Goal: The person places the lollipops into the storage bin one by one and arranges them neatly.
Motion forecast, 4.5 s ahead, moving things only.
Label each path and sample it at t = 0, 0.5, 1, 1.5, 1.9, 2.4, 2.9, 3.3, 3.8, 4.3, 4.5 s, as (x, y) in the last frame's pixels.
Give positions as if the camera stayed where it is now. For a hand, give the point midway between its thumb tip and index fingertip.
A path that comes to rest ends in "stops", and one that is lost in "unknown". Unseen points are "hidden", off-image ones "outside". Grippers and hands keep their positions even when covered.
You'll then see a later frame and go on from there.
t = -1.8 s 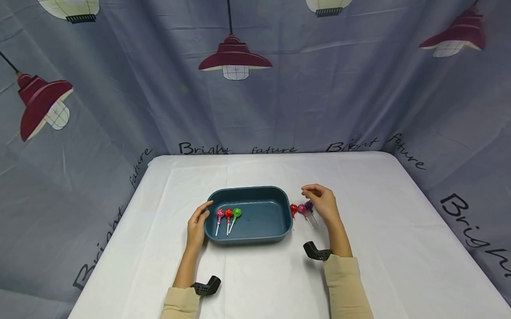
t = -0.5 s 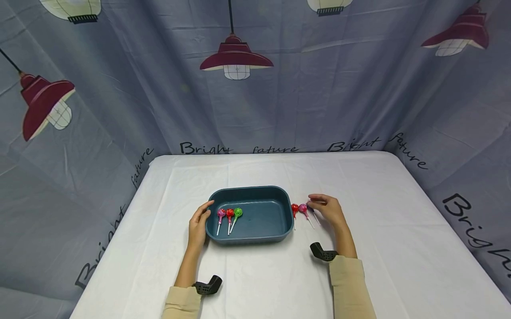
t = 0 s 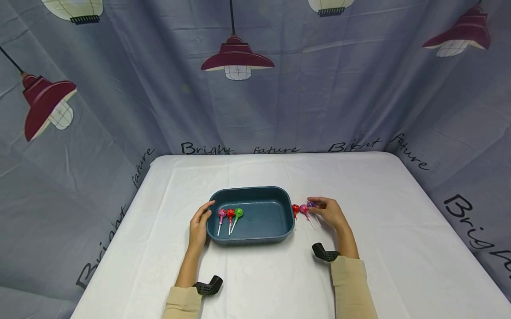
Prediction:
purple lollipop: (311, 207) (312, 209) (315, 210) (315, 208) (304, 204) (283, 200) (265, 200) (253, 201) (247, 206) (246, 209) (247, 210)
right hand: (315, 204) (316, 205) (319, 206) (318, 204) (308, 202) (288, 197) (269, 197) (257, 198) (252, 202) (251, 206) (251, 207)

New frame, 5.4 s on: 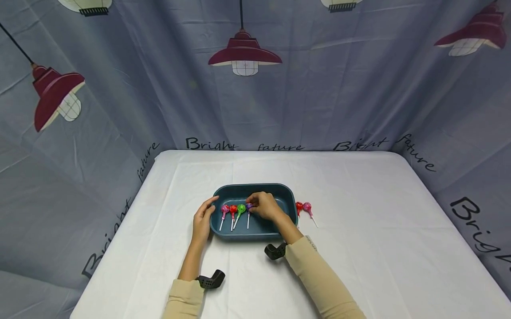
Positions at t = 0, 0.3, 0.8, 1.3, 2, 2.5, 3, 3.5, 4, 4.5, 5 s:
right hand: (254, 207) (254, 206) (253, 206) (256, 201) (293, 189) (318, 190) (315, 201) (312, 205) (313, 206) (319, 206) (317, 202)

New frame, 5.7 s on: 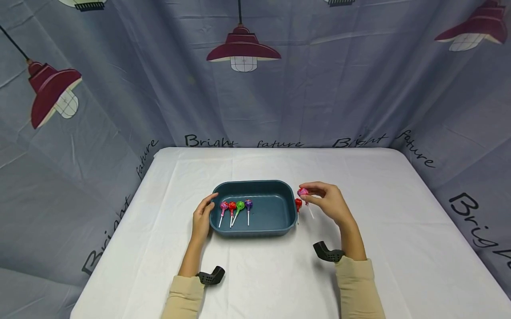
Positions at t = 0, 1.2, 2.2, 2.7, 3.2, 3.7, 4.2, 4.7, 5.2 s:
pink lollipop: (304, 195) (283, 190) (257, 199) (257, 204) stops
right hand: (307, 192) (288, 186) (263, 195) (262, 199) stops

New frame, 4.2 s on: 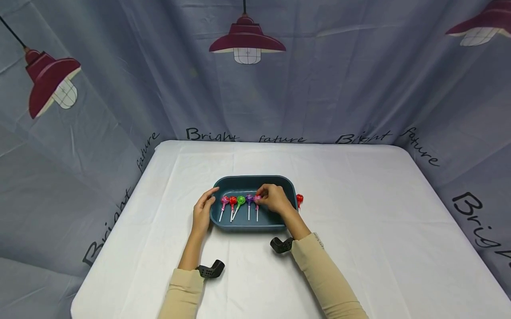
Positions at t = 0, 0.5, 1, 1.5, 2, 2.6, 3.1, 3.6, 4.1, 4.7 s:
right hand: (262, 198) (262, 198) (262, 197) (264, 192) (277, 185) (311, 182) (305, 193) (304, 197) (305, 199) (312, 197)

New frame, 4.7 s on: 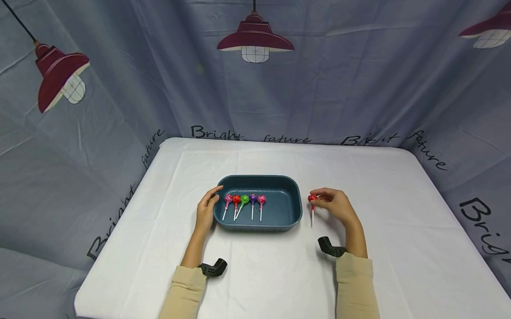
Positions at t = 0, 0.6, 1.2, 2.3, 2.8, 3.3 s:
red lollipop: (312, 201) (303, 192) (279, 193) (270, 200) stops
right hand: (317, 198) (308, 189) (287, 189) (276, 195) stops

